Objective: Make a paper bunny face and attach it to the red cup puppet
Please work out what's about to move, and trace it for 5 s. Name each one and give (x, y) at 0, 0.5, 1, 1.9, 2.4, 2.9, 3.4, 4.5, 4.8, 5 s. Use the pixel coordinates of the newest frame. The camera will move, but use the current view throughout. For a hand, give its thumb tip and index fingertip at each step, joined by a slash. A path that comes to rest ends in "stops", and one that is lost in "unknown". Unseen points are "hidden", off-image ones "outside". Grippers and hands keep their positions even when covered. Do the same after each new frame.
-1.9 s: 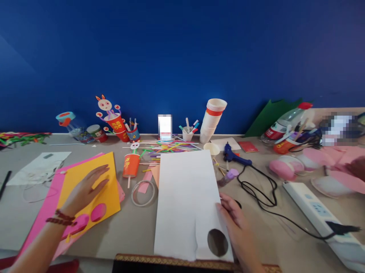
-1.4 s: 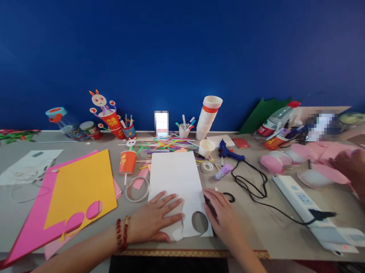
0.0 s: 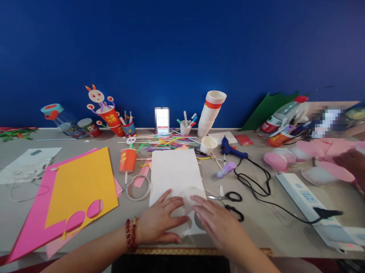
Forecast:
small clear tape roll: (193, 199) (190, 206) (192, 227) (194, 228) stops
black and clear pen: hidden hidden hidden hidden hidden hidden hidden (219, 195) (225, 209) (239, 228)
pen cap: hidden hidden hidden hidden hidden hidden hidden (195, 195) (197, 213) (189, 207)
left hand: (181, 243)/(190, 220) (186, 226)/(187, 192) (188, 240)/(194, 214) (190, 241)/(197, 215) (195, 246)/(197, 216) (195, 246)/(197, 216) (194, 244)/(197, 216) (188, 215)/(186, 190) (207, 223)/(193, 216) (218, 241)/(199, 241)
right hand: (203, 212)/(192, 208) (204, 224)/(197, 222) (206, 225)/(202, 206) (202, 236)/(198, 213) (201, 236)/(196, 214) (245, 188)/(240, 184) (218, 157)/(218, 157) (240, 193)/(232, 192) (212, 206)/(206, 215) (219, 222)/(211, 235)

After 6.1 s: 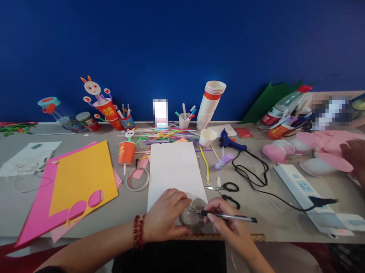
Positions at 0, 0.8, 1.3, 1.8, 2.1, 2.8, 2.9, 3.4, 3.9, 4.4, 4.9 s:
small clear tape roll: (190, 216) (188, 216) (185, 217) (186, 216) (187, 215) (189, 208) (185, 194) (188, 203) stops
black and clear pen: (227, 217) (208, 217) (198, 228) (198, 197) (206, 215) (218, 217) (217, 213) (216, 214) (216, 214) (223, 213) (214, 208)
left hand: (195, 240)/(195, 204) (192, 231)/(193, 207) (189, 227)/(193, 208) (194, 232)/(193, 206) (194, 231)/(192, 207) (192, 220)/(191, 198) (188, 206)/(188, 187) (188, 215)/(193, 195) stops
right hand: (208, 212)/(207, 214) (196, 215)/(196, 219) (195, 219)/(193, 223) (192, 207)/(194, 214) (195, 211)/(197, 219) (209, 204)/(200, 196) (209, 203)/(200, 196) (208, 203)/(200, 197) (208, 204)/(200, 197) (211, 202)/(203, 190) (201, 207)/(202, 212)

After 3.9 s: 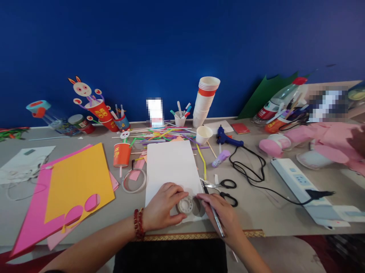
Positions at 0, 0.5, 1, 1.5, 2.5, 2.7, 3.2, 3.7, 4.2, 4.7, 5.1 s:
black and clear pen: (214, 212) (221, 211) (211, 206) (209, 205) (205, 205) (205, 204) (207, 204) (207, 203) (206, 203) (206, 202) (211, 203)
right hand: (206, 202)/(197, 196) (208, 200)/(200, 189) (198, 206)/(199, 211) (198, 198)/(190, 192) (196, 199)/(189, 192) (196, 199)/(190, 192) (198, 197)/(191, 191) (198, 197)/(192, 189) (197, 198)/(191, 189) (197, 197)/(191, 189) (202, 196)/(198, 184)

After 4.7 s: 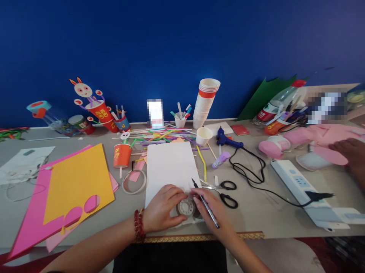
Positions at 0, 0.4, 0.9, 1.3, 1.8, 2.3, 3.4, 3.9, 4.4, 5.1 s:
small clear tape roll: (185, 207) (186, 207) (185, 207) (183, 208) (181, 208) (186, 208) (149, 148) (203, 156) (211, 156) (210, 154)
black and clear pen: (206, 204) (211, 205) (207, 209) (203, 211) (190, 193) (217, 198) (202, 192) (217, 216) (247, 220) (241, 210)
left hand: (186, 218)/(189, 197) (187, 218)/(190, 198) (187, 219)/(189, 198) (186, 218)/(188, 200) (187, 218)/(187, 199) (187, 220)/(189, 199) (153, 152)/(150, 138) (203, 162)/(204, 149) (212, 159)/(211, 149) (205, 159)/(208, 152)
right hand: (197, 199)/(191, 191) (202, 197)/(198, 186) (196, 207)/(196, 213) (191, 206)/(190, 213) (186, 198)/(187, 206) (204, 193)/(204, 202) (192, 187)/(184, 179) (206, 208)/(196, 198) (237, 211)/(226, 199) (229, 195)/(222, 191)

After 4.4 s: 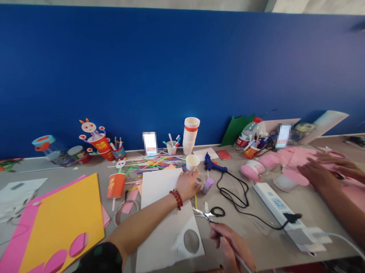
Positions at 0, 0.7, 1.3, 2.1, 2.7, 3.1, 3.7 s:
black and clear pen: (231, 246) (227, 237) (203, 227) (196, 225) (198, 225) (186, 212) (188, 216)
pen cap: (127, 195) (127, 195) (127, 195) hidden hidden (154, 202) (168, 216)
left hand: (201, 185)/(200, 175) (195, 185)/(197, 178) (122, 205)/(127, 202) (130, 196)/(136, 194) (132, 190)/(137, 190) (156, 204)/(157, 206) (166, 216)/(164, 221)
right hand: (222, 237)/(212, 225) (216, 222)/(210, 218) (193, 219)/(190, 219) (185, 218)/(182, 220) (188, 219)/(184, 222) (175, 207)/(171, 210) (177, 208)/(170, 214)

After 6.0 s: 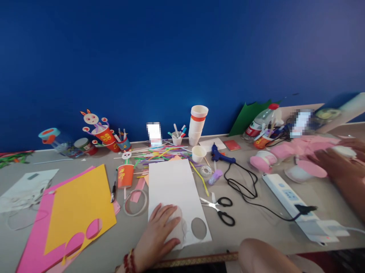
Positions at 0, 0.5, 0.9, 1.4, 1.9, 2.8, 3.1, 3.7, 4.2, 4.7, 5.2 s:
black-handled scissors: (218, 207) (218, 207) (218, 207) (218, 207) (218, 207) (224, 214) (223, 232) (220, 257) (206, 247) (206, 247) (211, 238)
left hand: (173, 238)/(182, 221) (174, 233)/(182, 220) (175, 231)/(183, 220) (176, 228)/(180, 220) (176, 219)/(170, 230) (178, 228)/(171, 232) (182, 232)/(178, 233) (186, 234)/(182, 234) (186, 235)/(180, 237) (186, 235)/(180, 237) (180, 226)/(175, 230)

